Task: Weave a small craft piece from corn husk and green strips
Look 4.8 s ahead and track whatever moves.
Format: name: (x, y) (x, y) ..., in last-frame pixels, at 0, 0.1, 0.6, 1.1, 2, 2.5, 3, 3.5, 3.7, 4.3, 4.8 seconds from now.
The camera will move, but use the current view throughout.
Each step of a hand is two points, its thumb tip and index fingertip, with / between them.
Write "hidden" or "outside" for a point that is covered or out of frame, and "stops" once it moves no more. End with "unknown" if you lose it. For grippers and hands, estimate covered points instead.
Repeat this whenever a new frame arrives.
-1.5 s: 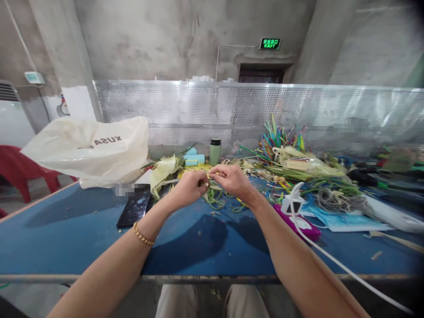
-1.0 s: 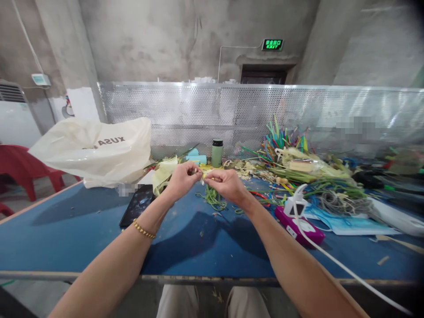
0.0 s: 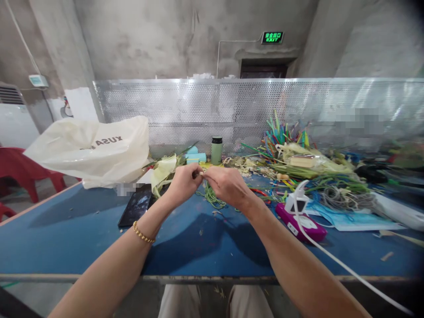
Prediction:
left hand: (200, 176)/(203, 177) (203, 181)/(205, 183) (209, 180)/(208, 180) (209, 181)/(211, 183) (208, 171)/(204, 174) (199, 172)/(203, 172) (200, 178)/(201, 183) (204, 172)/(203, 173) (209, 171)/(204, 165) (211, 179)/(205, 178) (205, 169)/(205, 175)
right hand: (208, 178)/(205, 181) (209, 174)/(207, 178) (208, 179)/(211, 182) (209, 176)/(211, 180) (205, 173)/(204, 176) (208, 177)/(205, 178) (208, 176)/(209, 179) (205, 171)/(208, 181) (204, 168)/(205, 176) (212, 170)/(216, 177) (206, 178)/(213, 185)

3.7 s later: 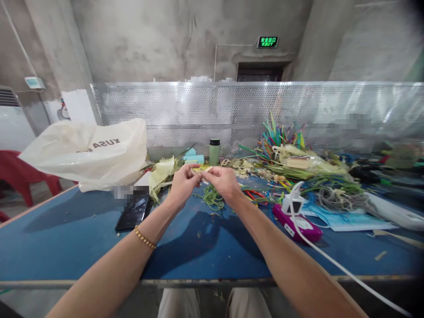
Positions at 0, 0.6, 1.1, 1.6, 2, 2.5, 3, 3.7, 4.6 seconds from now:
small woven corn husk piece: (199, 171) (206, 175) (202, 178) (205, 173) (208, 177) (209, 175) (204, 177) stops
left hand: (206, 173)/(201, 167) (208, 181)/(203, 180) (203, 171)/(203, 177) (206, 187)/(213, 171) (208, 177)/(208, 175) (211, 177)/(212, 180) (207, 178)/(204, 186) (206, 180)/(205, 184) (201, 189)/(205, 192)
right hand: (201, 171)/(203, 178) (209, 172)/(214, 179) (203, 180)/(211, 187) (206, 175)/(212, 182) (206, 176)/(215, 183) (207, 176)/(213, 181) (207, 177)/(208, 177) (209, 177)/(210, 180) (206, 176)/(204, 173)

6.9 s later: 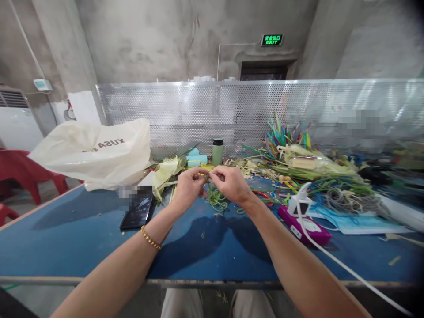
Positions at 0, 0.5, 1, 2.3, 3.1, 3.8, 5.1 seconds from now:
left hand: (208, 178)/(210, 175) (211, 176)/(204, 173) (212, 176)/(208, 177) (207, 177)/(204, 177) (202, 175)/(199, 174) (200, 175)/(200, 179) (206, 180)/(203, 185)
right hand: (212, 175)/(212, 181) (212, 176)/(207, 176) (212, 177)/(210, 179) (215, 179)/(213, 180) (215, 175)/(211, 176) (208, 173)/(211, 177) (215, 172)/(218, 174)

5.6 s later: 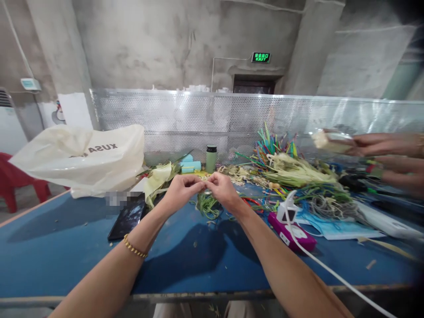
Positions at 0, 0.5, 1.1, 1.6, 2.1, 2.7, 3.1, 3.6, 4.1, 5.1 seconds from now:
left hand: (205, 184)/(206, 191) (198, 188)/(202, 185) (198, 191)/(202, 190) (199, 187)/(200, 189) (200, 185)/(198, 187) (200, 183)/(198, 183) (201, 187)/(202, 178) (200, 182)/(205, 181) (200, 184)/(201, 186) (204, 189)/(202, 191)
right hand: (205, 182)/(208, 185) (203, 180)/(207, 188) (201, 182)/(209, 187) (205, 177)/(211, 183) (200, 185)/(196, 182) (201, 184)/(202, 187) stops

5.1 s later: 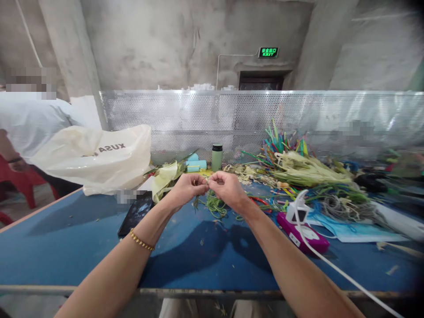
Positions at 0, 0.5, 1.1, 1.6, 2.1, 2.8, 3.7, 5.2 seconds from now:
left hand: (210, 188)/(208, 190) (205, 182)/(209, 184) (201, 176)/(201, 177) (206, 177)/(204, 180) (207, 180)/(204, 186) (135, 146)/(105, 131) (214, 192)/(218, 191) (211, 190)/(211, 188)
right hand: (209, 182)/(210, 185) (210, 183)/(211, 186) (209, 182)/(212, 186) (208, 184)/(215, 191) (208, 176)/(214, 185) (215, 169)/(221, 177) (214, 171)/(220, 179) (212, 177)/(217, 185)

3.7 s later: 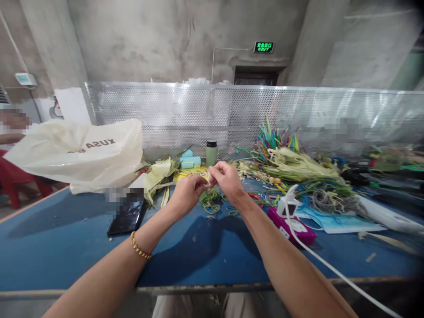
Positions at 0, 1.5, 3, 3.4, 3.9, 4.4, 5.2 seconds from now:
small woven corn husk piece: (207, 179) (203, 180) stops
left hand: (207, 188)/(211, 187) (204, 186)/(204, 184) (200, 180)/(198, 187) (205, 183)/(200, 184) (203, 184)/(197, 189) (193, 185)/(192, 188) (196, 185)/(194, 190)
right hand: (208, 167)/(213, 175) (205, 173)/(210, 181) (205, 179)/(207, 183) (207, 179)/(207, 183) (204, 179)/(204, 183) (205, 181)/(206, 184) (207, 181)/(206, 185)

